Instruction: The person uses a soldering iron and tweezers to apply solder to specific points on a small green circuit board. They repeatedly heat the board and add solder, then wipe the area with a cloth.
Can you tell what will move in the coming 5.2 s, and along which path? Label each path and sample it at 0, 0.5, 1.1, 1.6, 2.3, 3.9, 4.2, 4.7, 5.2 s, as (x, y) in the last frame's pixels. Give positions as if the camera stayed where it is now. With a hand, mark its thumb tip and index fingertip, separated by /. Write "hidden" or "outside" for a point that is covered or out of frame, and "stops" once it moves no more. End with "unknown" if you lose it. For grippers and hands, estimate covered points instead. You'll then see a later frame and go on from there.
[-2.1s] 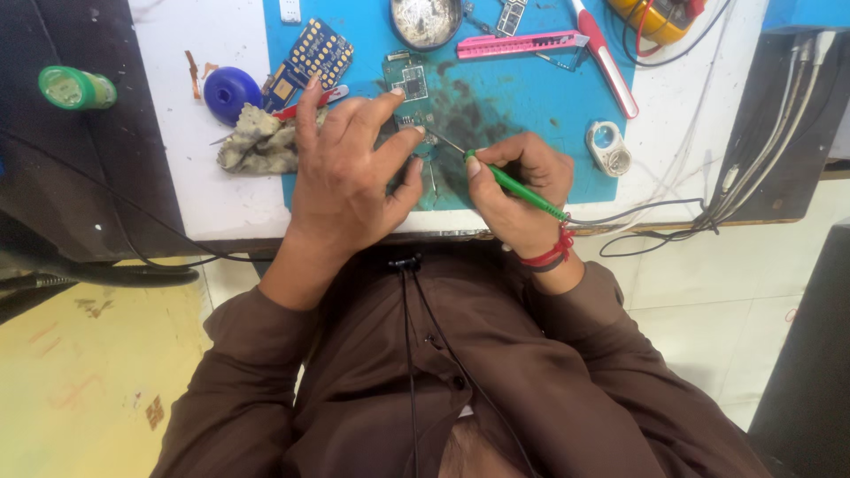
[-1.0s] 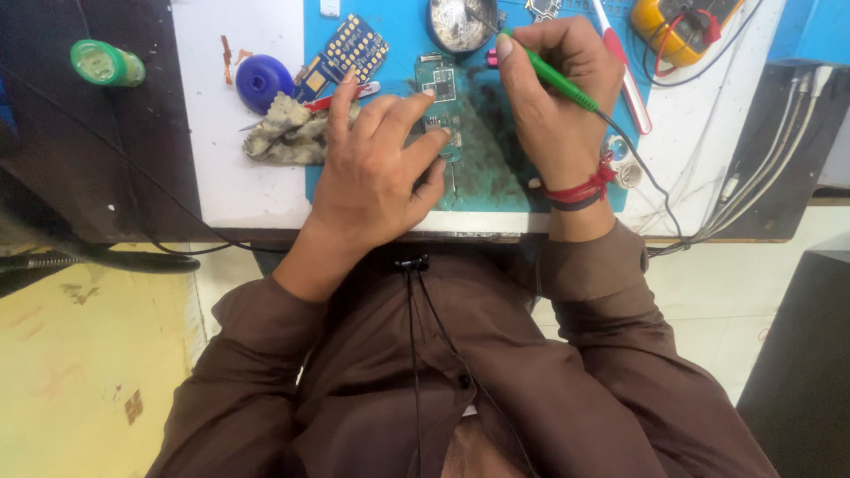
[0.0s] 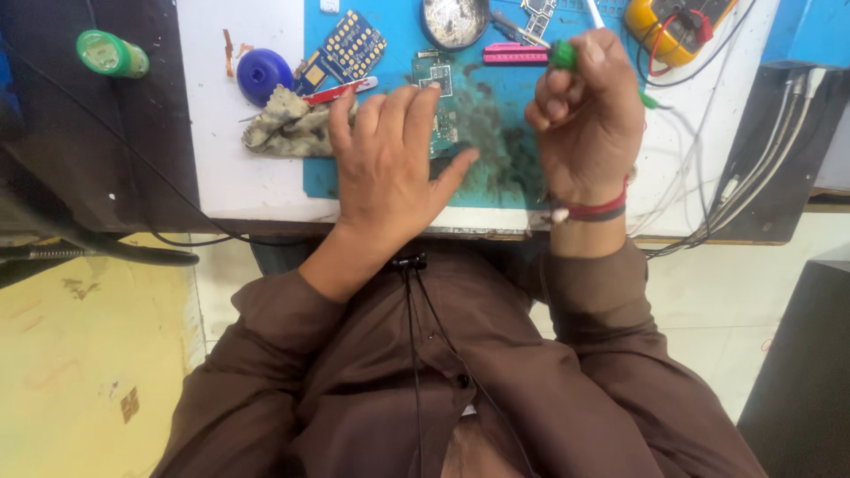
green soldering iron: (568, 57) (575, 96) (516, 198) (506, 201) stops
small green circuit board: (437, 101) (441, 109) (438, 136) (441, 129) stops
left hand: (471, 149)/(426, 86) (438, 156)/(439, 97) (407, 166)/(401, 141) (415, 163)/(407, 145) stops
right hand: (596, 50)/(578, 61) (606, 89)/(587, 94) (489, 177)/(498, 171) (475, 180)/(486, 179) (474, 178)/(486, 180) (473, 181)/(485, 182) (474, 180)/(484, 181) (478, 179)/(490, 180) (480, 178)/(491, 178)

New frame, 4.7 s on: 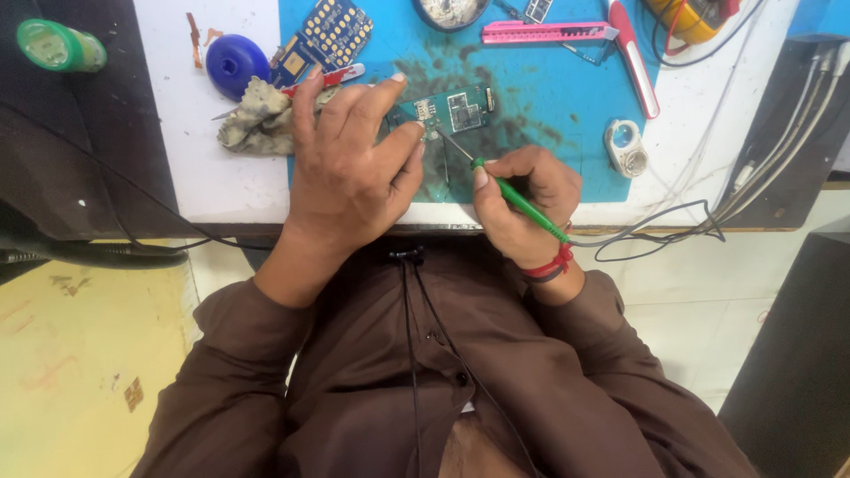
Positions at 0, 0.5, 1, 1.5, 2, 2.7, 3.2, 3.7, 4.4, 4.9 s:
green soldering iron: (513, 197) (516, 194) (517, 194) (687, 155) (573, 166) (513, 196) (516, 193) (513, 190) (513, 187) (519, 175)
left hand: (414, 150)/(409, 131) (415, 151)/(410, 132) (413, 152)/(409, 135) (414, 153)/(411, 137) (418, 152)/(414, 135) (413, 153)/(411, 135) (413, 152)/(411, 134) (413, 153)/(411, 134) (418, 150)/(414, 130) (425, 142)/(420, 117)
right hand: (483, 168)/(497, 170) (485, 168)/(498, 168) (487, 169)/(500, 166) (647, 126)/(644, 124) (540, 148)/(547, 140) (486, 173)/(499, 172) (489, 169)/(500, 168) (486, 162)/(496, 161) (485, 163)/(495, 160) (488, 151)/(497, 146)

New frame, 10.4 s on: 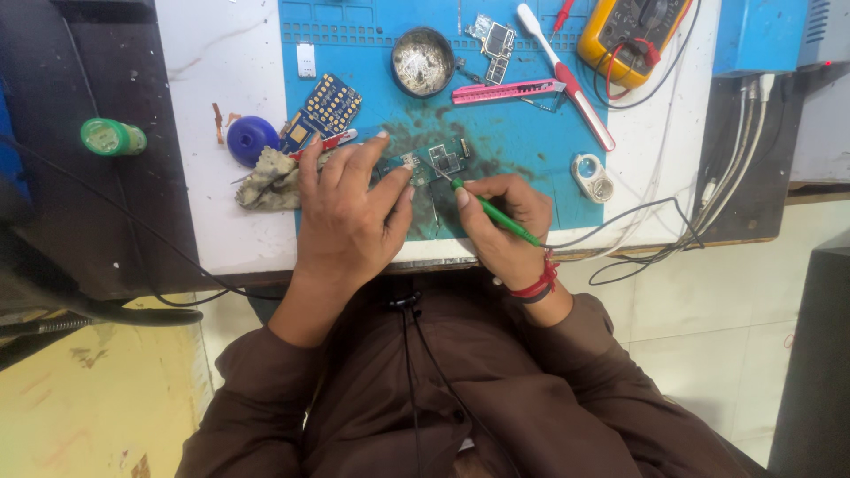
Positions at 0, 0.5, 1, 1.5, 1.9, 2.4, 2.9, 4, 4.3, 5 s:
green soldering iron: (493, 211) (492, 211) (506, 126) (498, 116) (491, 120) (504, 119) (533, 187) (491, 220) stops
right hand: (463, 194)/(469, 189) (464, 193)/(470, 189) (476, 105)/(483, 99) (469, 93)/(475, 89) (462, 98)/(470, 91) (476, 96)/(482, 74) (519, 176)/(510, 164) (460, 201)/(468, 196) stops

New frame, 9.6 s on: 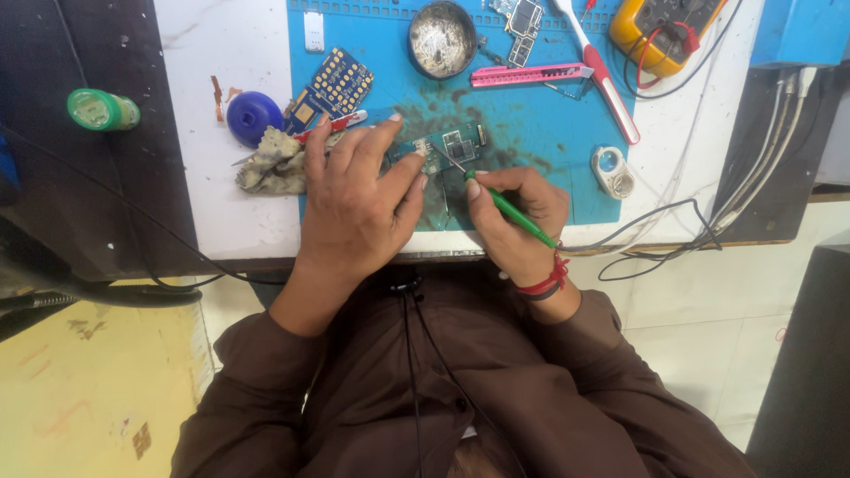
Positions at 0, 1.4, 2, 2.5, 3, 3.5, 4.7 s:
green soldering iron: (505, 206) (504, 201) (504, 202) (529, 119) (521, 98) (543, 166) (504, 212)
red-handled tweezers: (309, 133) hidden hidden (297, 171) (347, 159) (373, 168) (379, 166)
dirty grey cloth: (272, 165) hidden (316, 145) (273, 137) (280, 144) stops
left hand: (422, 182)/(418, 155) (326, 139)/(329, 131) (346, 173)/(340, 164) (320, 148)/(309, 136) (383, 151)/(375, 133) (404, 164)/(395, 145) (408, 160)/(400, 148)
right hand: (476, 185)/(482, 178) (476, 181)/(483, 173) (476, 182)/(482, 175) (495, 98)/(505, 79) (490, 72)/(499, 60) (513, 150)/(519, 131) (472, 190)/(484, 185)

